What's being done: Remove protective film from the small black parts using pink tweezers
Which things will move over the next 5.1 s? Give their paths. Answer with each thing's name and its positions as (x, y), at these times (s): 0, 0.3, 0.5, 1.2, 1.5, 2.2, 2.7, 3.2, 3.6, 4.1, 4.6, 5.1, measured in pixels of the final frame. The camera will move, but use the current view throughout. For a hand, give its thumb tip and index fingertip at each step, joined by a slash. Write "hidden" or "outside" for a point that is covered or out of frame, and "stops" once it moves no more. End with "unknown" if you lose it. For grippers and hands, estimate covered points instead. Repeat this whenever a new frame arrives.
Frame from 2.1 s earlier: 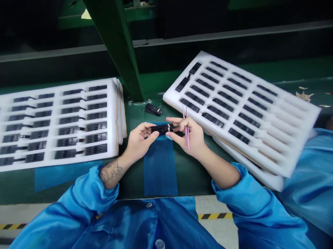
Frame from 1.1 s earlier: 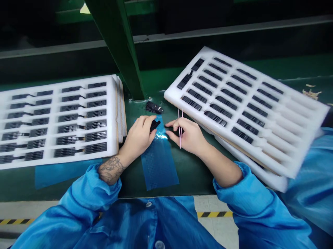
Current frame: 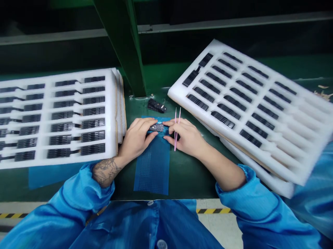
pink tweezers: (176, 130) (178, 132) (201, 140) (189, 130) (186, 131) (184, 132) (194, 125) (193, 124) (191, 124) (191, 123) (192, 124) (178, 132)
blue film sheet: (153, 158) (160, 158) (161, 157) (161, 154) (163, 154) (162, 155) (159, 157) (157, 155) (158, 157) stops
left hand: (155, 130)/(158, 123) (153, 131)/(156, 131) (152, 132)/(157, 132) (160, 137)/(161, 134) (160, 137)/(161, 134) (160, 138)/(161, 135) (161, 142)/(162, 137) (158, 134)/(160, 133) (157, 134)/(160, 132) (156, 135)/(165, 127) (157, 135)/(164, 128) (158, 135)/(159, 132)
right hand: (165, 137)/(170, 136) (170, 138)/(168, 135) (195, 139)/(173, 130) (169, 135)/(170, 131) (167, 135)/(168, 134) (167, 137)/(167, 136) (174, 126)/(176, 126) (173, 125)/(175, 126) (172, 125)/(173, 125) (171, 126)/(173, 125) (172, 125)/(174, 125) (167, 134)/(166, 131)

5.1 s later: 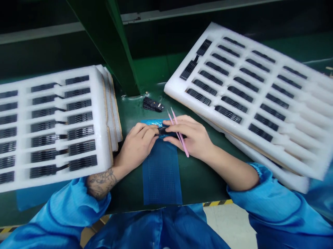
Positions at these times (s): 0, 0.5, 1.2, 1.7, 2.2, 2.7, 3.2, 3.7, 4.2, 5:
pink tweezers: (179, 133) (179, 136) (180, 140) (191, 134) (186, 135) (186, 135) (195, 125) (192, 125) (193, 125) (187, 136)
blue film sheet: (161, 165) (161, 166) (159, 172) (167, 161) (170, 161) (170, 161) (170, 163) stops
stack of small black parts: (161, 131) (160, 132) (144, 133) (154, 130) (155, 132) (155, 132) (158, 134) stops
left hand: (157, 138)/(158, 135) (156, 137)/(156, 134) (153, 147)/(151, 134) (158, 143)/(158, 136) (159, 142)/(159, 139) (159, 142)/(159, 139) (160, 145)/(160, 140) stops
right hand: (167, 137)/(166, 133) (169, 135)/(169, 137) (171, 141)/(162, 134) (171, 144)/(171, 136) (166, 142)/(166, 138) (166, 141)/(166, 139) (171, 128)/(174, 129) (170, 128)/(172, 128) (171, 128)/(172, 128) (164, 143)/(166, 142)

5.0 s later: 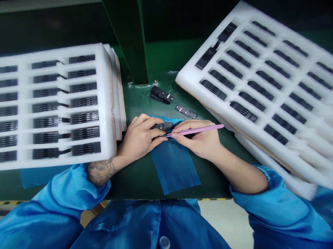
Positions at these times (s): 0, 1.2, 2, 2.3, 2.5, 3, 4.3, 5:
pink tweezers: (196, 130) (196, 131) (192, 123) (203, 131) (215, 134) (196, 134) (207, 123) (201, 123)
blue film sheet: (174, 158) (176, 164) (171, 163) (172, 162) stops
small black part: hidden (172, 121) (181, 109) (180, 110) (183, 111) stops
left hand: (166, 138)/(165, 134) (167, 141)/(174, 136) (165, 141)/(166, 136) stops
right hand: (170, 136)/(172, 135) (195, 127)/(185, 125) (192, 117)/(187, 117) (191, 126)/(184, 119) (192, 135)/(179, 126) (170, 141)/(170, 136) (179, 125)/(182, 124) (176, 124)/(178, 123)

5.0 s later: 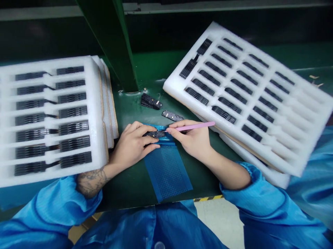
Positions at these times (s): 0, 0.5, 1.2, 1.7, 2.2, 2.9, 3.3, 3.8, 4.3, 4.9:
pink tweezers: (189, 127) (190, 127) (203, 143) (175, 143) (188, 129) (184, 138) (190, 130) (190, 132) (190, 132) (191, 126)
small black part: hidden hidden hidden (158, 135) (171, 117) stops
right hand: (167, 129)/(169, 128) (166, 129)/(168, 129) (181, 149)/(173, 132) (165, 140)/(164, 142) (183, 122)/(180, 123) (167, 148)/(165, 139) (170, 138)/(172, 135) (170, 140)/(171, 137) (169, 140)/(171, 137) (168, 130)/(171, 126)

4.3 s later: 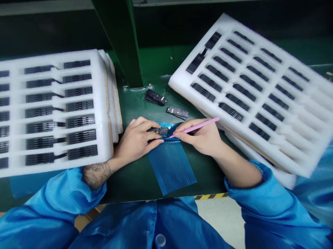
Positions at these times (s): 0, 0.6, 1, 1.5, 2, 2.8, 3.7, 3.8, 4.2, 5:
pink tweezers: (195, 128) (195, 122) (194, 122) (194, 121) (207, 123) (182, 135) (198, 133) (194, 131) (189, 132) (196, 128)
small black part: hidden hidden hidden hidden hidden (163, 131) (178, 112) stops
right hand: (173, 136)/(175, 133) (172, 126)/(175, 123) (172, 125)/(175, 124) (172, 124)/(175, 123) (186, 122)/(181, 117) (171, 135)/(170, 137) (193, 134)/(172, 128) (178, 137)/(171, 131) (171, 139)/(169, 135) (175, 132)/(175, 130)

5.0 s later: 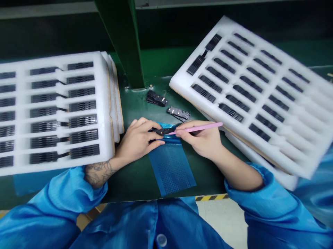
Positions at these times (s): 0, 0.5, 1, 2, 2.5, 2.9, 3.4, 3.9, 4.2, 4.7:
pink tweezers: (196, 129) (199, 125) (199, 125) (199, 125) (199, 125) (200, 124) (202, 124) (197, 129) (189, 120) (183, 126)
blue film sheet: (171, 161) (171, 161) (171, 161) (169, 161) (170, 161) (170, 161) (170, 161) (165, 160) (165, 160) (156, 160)
stack of small black parts: (163, 131) (165, 132) (165, 131) (166, 131) (166, 131) (166, 131) (166, 131) (173, 120) (175, 112) (167, 124)
left hand: (164, 142)/(162, 139) (164, 142)/(162, 139) (164, 142)/(162, 138) (164, 143)/(163, 138) (164, 143)/(163, 138) (163, 143)/(163, 138) (164, 143)/(163, 138) (163, 142)/(163, 134) (162, 142)/(163, 134) (167, 134)/(165, 115)
right hand: (175, 132)/(176, 131) (178, 126)/(179, 126) (178, 127)/(179, 126) (178, 127)/(178, 126) (179, 127)/(179, 127) (179, 126)/(180, 127) (183, 123)/(181, 121) (184, 127)/(179, 126) (183, 117)/(176, 116) (179, 129)/(178, 132)

